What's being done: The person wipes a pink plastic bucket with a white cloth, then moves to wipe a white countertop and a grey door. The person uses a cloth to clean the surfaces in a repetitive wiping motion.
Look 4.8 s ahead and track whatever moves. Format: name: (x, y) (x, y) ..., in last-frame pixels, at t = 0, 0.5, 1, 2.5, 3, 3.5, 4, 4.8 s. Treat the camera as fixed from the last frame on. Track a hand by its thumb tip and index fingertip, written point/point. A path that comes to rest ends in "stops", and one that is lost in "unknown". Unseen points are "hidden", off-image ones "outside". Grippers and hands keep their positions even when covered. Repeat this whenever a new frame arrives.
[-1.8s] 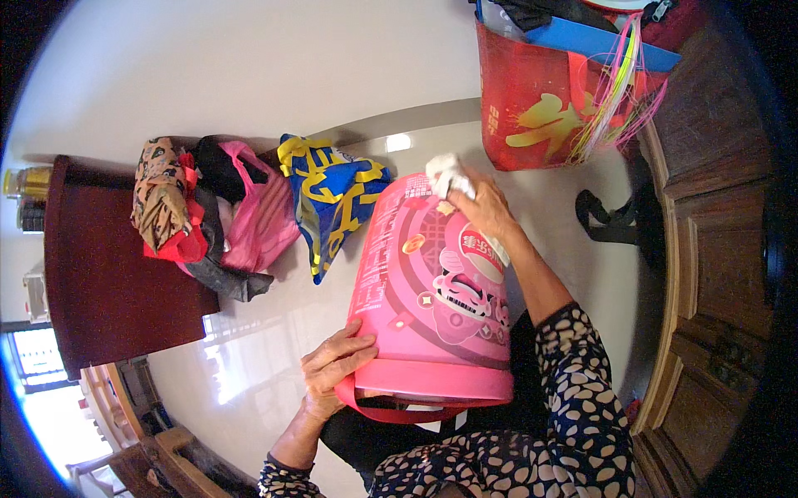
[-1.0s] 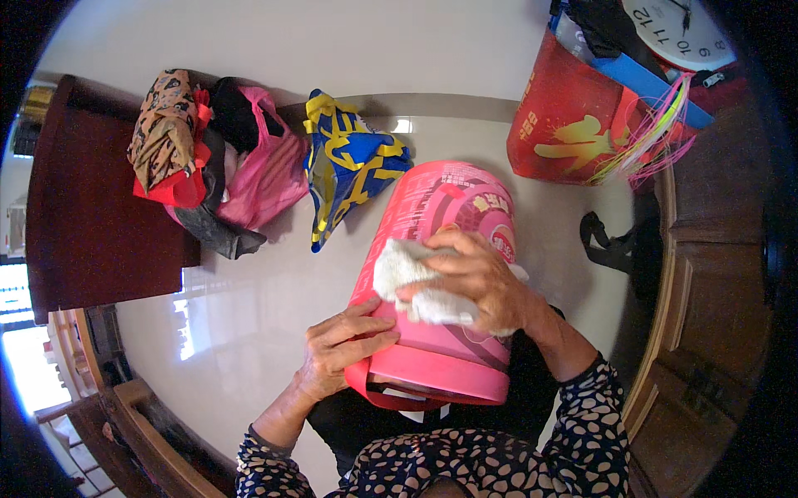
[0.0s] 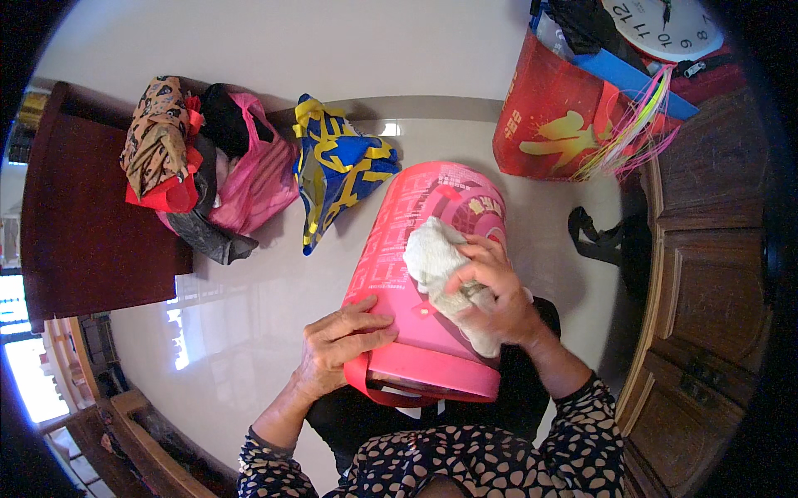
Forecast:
white cloth: (443, 268) (461, 205) (410, 276) (417, 275) (490, 212) (443, 285) (436, 317) (426, 287)
left hand: (388, 361)/(394, 331) (388, 358)/(389, 326) (388, 358)/(396, 328) (384, 364)/(383, 332) (384, 362)/(374, 324) (380, 357)/(368, 317) (388, 360)/(393, 330) (444, 382)/(462, 364)
right hand: (451, 324)/(443, 272) (471, 222)/(458, 191) (436, 293)/(404, 278) (437, 295)/(410, 284) (489, 210)/(489, 186) (474, 310)/(454, 297) (475, 339)/(441, 329) (459, 302)/(426, 294)

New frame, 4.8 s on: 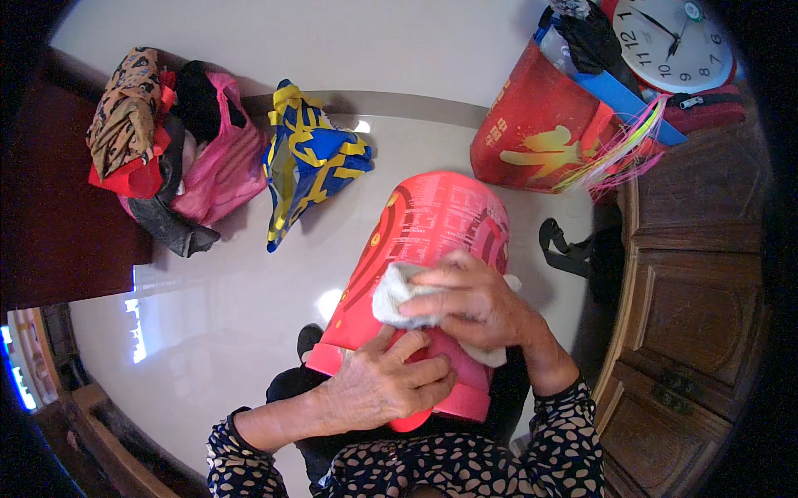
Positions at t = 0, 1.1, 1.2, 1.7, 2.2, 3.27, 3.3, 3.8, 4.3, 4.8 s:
pink Lay's plastic bucket with lid: (421, 296) (426, 300) (426, 299) (425, 295) (411, 281) (399, 269) (399, 269) (416, 273) (413, 273) (404, 274)
white cloth: (407, 296) (402, 276) (426, 233) (475, 217) (454, 196) (400, 296) (401, 292) (386, 293) (393, 227) (355, 218)
left hand: (424, 395)/(442, 378) (435, 412)/(448, 394) (431, 408)/(447, 392) (387, 377)/(419, 362) (344, 368)/(338, 327) (324, 352)/(299, 314) (326, 351)/(299, 314) (308, 381)/(315, 314) (380, 375)/(378, 312) (367, 380)/(369, 332)
right hand: (439, 313)/(406, 304) (435, 295)/(402, 284) (450, 254)/(424, 235) (479, 237)/(471, 212) (460, 206)/(454, 176) (405, 364)/(389, 321) (408, 359)/(389, 319) (400, 352)/(366, 321) (397, 254)/(384, 229) (361, 236)/(336, 230)

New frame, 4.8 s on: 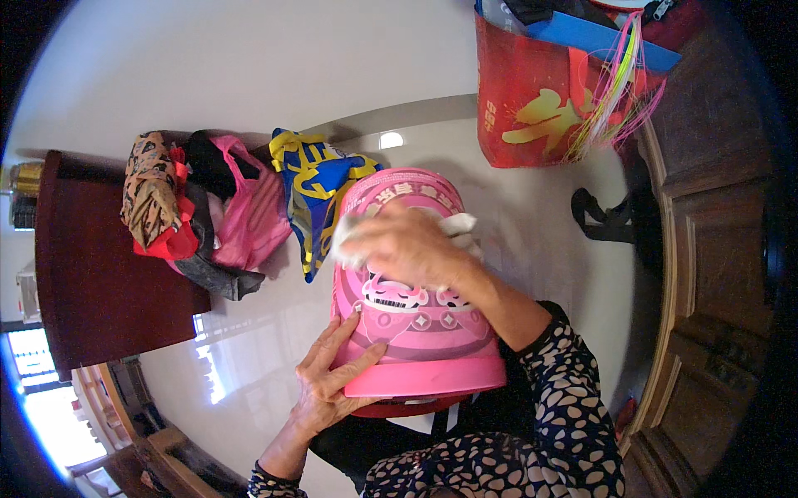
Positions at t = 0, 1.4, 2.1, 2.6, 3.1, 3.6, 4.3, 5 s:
pink Lay's plastic bucket with lid: (411, 286) (401, 284) (398, 290) (394, 287) (406, 283) (405, 283) (408, 284) (404, 293)
white cloth: (359, 242) (413, 199) (416, 271) (419, 223) (402, 272) (469, 256) (460, 233) (463, 265)
left hand: (389, 391)/(382, 346) (358, 388)/(336, 339) (352, 386)/(327, 334) (358, 385)/(339, 340) (353, 381)/(334, 335) (352, 382)/(331, 332) stops
right hand: (369, 257)/(344, 256) (421, 219)/(410, 189) (442, 296)/(415, 275) (444, 246)/(417, 227) (426, 302)/(399, 277) (467, 251)/(469, 229) (459, 219)/(459, 213) (471, 294)/(468, 257)

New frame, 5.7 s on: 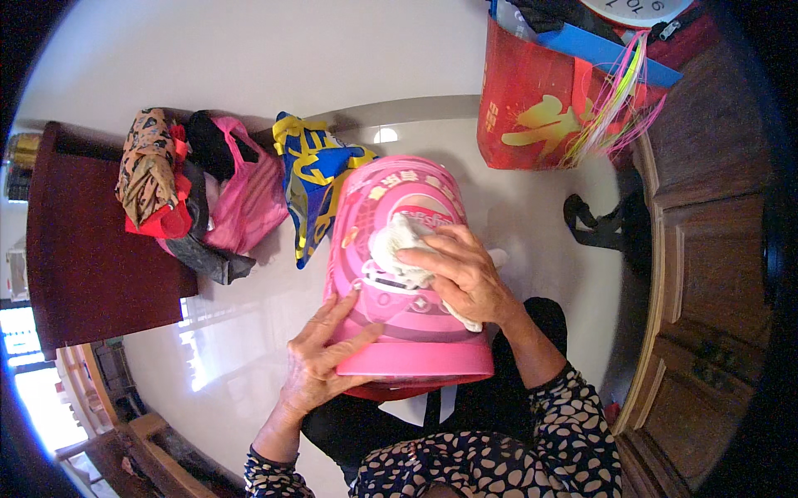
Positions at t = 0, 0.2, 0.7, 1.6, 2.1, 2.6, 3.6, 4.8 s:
pink Lay's plastic bucket with lid: (405, 269) (415, 267) (429, 234) (442, 167) (429, 164) (424, 161) (419, 155) (413, 155)
white cloth: (405, 253) (450, 195) (494, 316) (504, 233) (517, 240) (581, 286) (475, 134) (357, 151)
left hand: (381, 373)/(377, 324) (395, 350)/(398, 296) (435, 159)/(415, 118) (458, 85)/(444, 58) (350, 106)/(357, 83) (510, 62)/(498, 23) (361, 140)/(339, 114) (313, 128)/(353, 112)
right hand: (441, 269)/(408, 247) (465, 213)/(450, 182) (518, 231)/(521, 213) (505, 213)/(541, 189) (539, 212)/(556, 202) (592, 295)/(628, 275) (471, 156)/(455, 118) (351, 174)/(339, 154)

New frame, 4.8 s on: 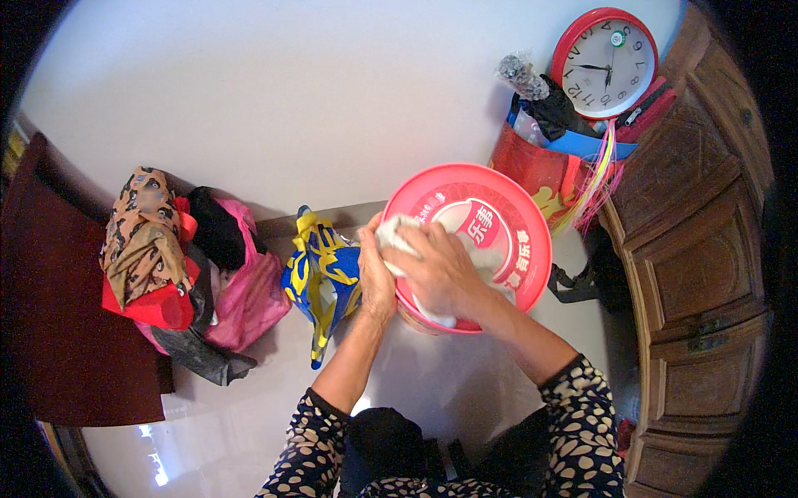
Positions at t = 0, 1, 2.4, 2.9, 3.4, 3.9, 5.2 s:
pink Lay's plastic bucket with lid: (461, 249) (458, 250) (460, 257) (462, 256) (463, 259) (440, 259) (437, 255)
white cloth: (409, 249) (530, 219) (520, 294) (471, 323) (461, 253) (372, 276) (407, 273)
left hand: (359, 227)/(385, 214) (384, 234)/(380, 215) (392, 223)/(383, 200) (391, 222)/(382, 202) (353, 251)/(352, 236) (354, 269)/(335, 249) (399, 268)/(387, 257)
right hand: (404, 271)/(391, 253) (515, 210)/(519, 184) (515, 298)/(497, 272) (460, 325)/(450, 298) (467, 203)/(470, 173) (456, 325)/(452, 275) (468, 313)/(443, 279)

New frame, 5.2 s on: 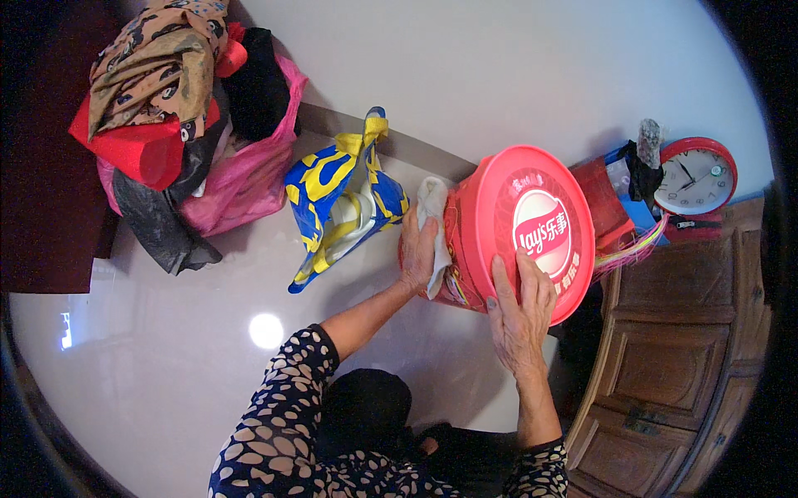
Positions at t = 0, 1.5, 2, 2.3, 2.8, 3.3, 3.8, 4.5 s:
pink Lay's plastic bucket with lid: (505, 234) (510, 237) (537, 252) (537, 252) (537, 252) (527, 244) (533, 244) (534, 253)
white cloth: (433, 229) (406, 257) (437, 255) (441, 293) (464, 323) (451, 315) (457, 299) (433, 287)
left hand: (431, 220)/(417, 202) (402, 247)/(399, 245) (461, 234)/(486, 237) (455, 282)/(472, 287) (480, 330)/(504, 271) (497, 282)/(526, 259) (476, 294)/(533, 256) (478, 293)/(534, 253)
right hand: (494, 303)/(497, 260) (486, 299)/(495, 259) (478, 281)/(496, 247) (470, 325)/(487, 295) (473, 317)/(492, 306) (462, 308)/(481, 297) (447, 299)/(467, 298) (444, 280)/(444, 286)

